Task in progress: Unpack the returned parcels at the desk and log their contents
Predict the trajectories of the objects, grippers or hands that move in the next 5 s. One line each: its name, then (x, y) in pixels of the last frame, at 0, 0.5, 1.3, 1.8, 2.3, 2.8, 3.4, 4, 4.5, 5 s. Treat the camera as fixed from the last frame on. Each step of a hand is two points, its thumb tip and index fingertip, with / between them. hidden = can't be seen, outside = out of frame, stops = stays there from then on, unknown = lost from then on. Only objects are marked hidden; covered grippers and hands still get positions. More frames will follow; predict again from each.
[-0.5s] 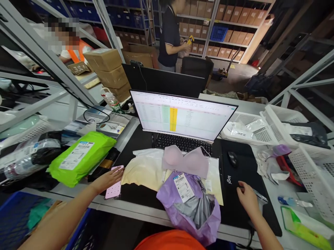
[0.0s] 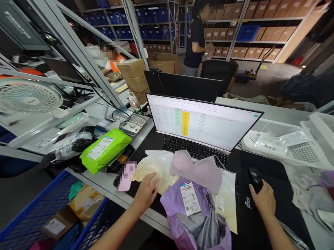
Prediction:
black computer mouse: (255, 178) (251, 175) (250, 176) (250, 175) (249, 176) (249, 174) (252, 173) stops
left hand: (153, 186)/(158, 180) (163, 176)/(167, 173) (180, 152)/(180, 148) (180, 158)/(178, 154) (181, 164)/(178, 156) (174, 172)/(171, 163) (182, 149)/(182, 146) (180, 151)/(180, 146) stops
right hand: (251, 184)/(263, 180) (248, 177)/(255, 171) (250, 178)/(256, 172) (250, 178)/(256, 173) (248, 177)/(255, 172) (249, 177)/(256, 172) (251, 177)/(257, 172) stops

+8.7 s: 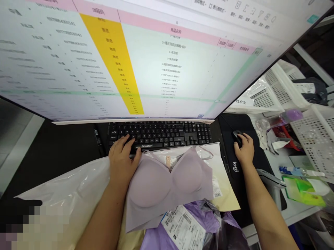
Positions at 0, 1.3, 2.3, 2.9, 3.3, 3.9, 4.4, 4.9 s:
right hand: (236, 142)/(237, 135) (235, 141)/(236, 133) (149, 145)/(147, 133) (144, 142)/(146, 130) (152, 141)/(155, 129) (154, 145)/(152, 132) (153, 143)/(152, 132) (153, 140)/(151, 130)

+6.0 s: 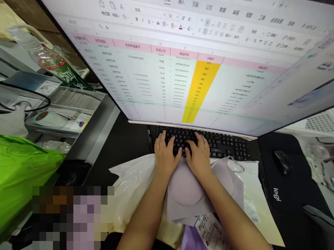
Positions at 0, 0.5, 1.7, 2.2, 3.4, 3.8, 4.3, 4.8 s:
left hand: (180, 147)/(175, 136) (181, 147)/(180, 139) (180, 147)/(173, 140) (181, 148)/(175, 139) (180, 149)/(175, 139) (180, 149)/(176, 140) (179, 148)/(174, 140) (164, 149)/(171, 145)
right hand: (188, 148)/(187, 141) (193, 149)/(191, 139) (193, 151)/(191, 146) (191, 149)/(190, 142) (203, 148)/(201, 142) (202, 148)/(200, 143) (190, 150)/(188, 142) (191, 148)/(188, 141)

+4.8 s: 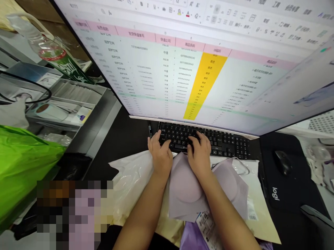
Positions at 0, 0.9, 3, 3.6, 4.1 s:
purple mailer bag: (202, 235) (202, 235) outside outside outside
gray barcode scanner: (319, 222) (319, 222) outside outside (322, 236)
left hand: (164, 145)/(171, 142) (180, 145)/(180, 139) outside/(183, 234) outside/(189, 234) outside/(173, 233)
right hand: (191, 145)/(189, 138) (195, 148)/(196, 137) outside outside (310, 232)/(313, 236)

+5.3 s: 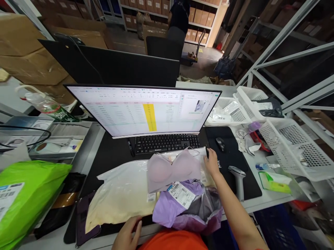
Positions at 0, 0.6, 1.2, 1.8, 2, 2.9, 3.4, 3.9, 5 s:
purple mailer bag: (187, 207) (187, 207) (190, 204) (189, 203) (189, 203) (189, 203) (187, 206) (194, 208) (195, 207)
left hand: (142, 222)/(143, 218) (150, 224)/(152, 218) (165, 219)/(160, 207) (156, 239)/(154, 232) (156, 247)/(157, 247) (164, 230)/(164, 229) (166, 227)/(166, 227) (165, 234)/(165, 236) (175, 225)/(173, 212)
right hand: (205, 156)/(207, 148) (219, 183)/(217, 175) (216, 187)/(212, 182) (220, 157)/(220, 150) (220, 149)/(225, 143) (216, 156)/(216, 150) (205, 198)/(201, 193) (214, 169)/(210, 167) (209, 188)/(202, 184)

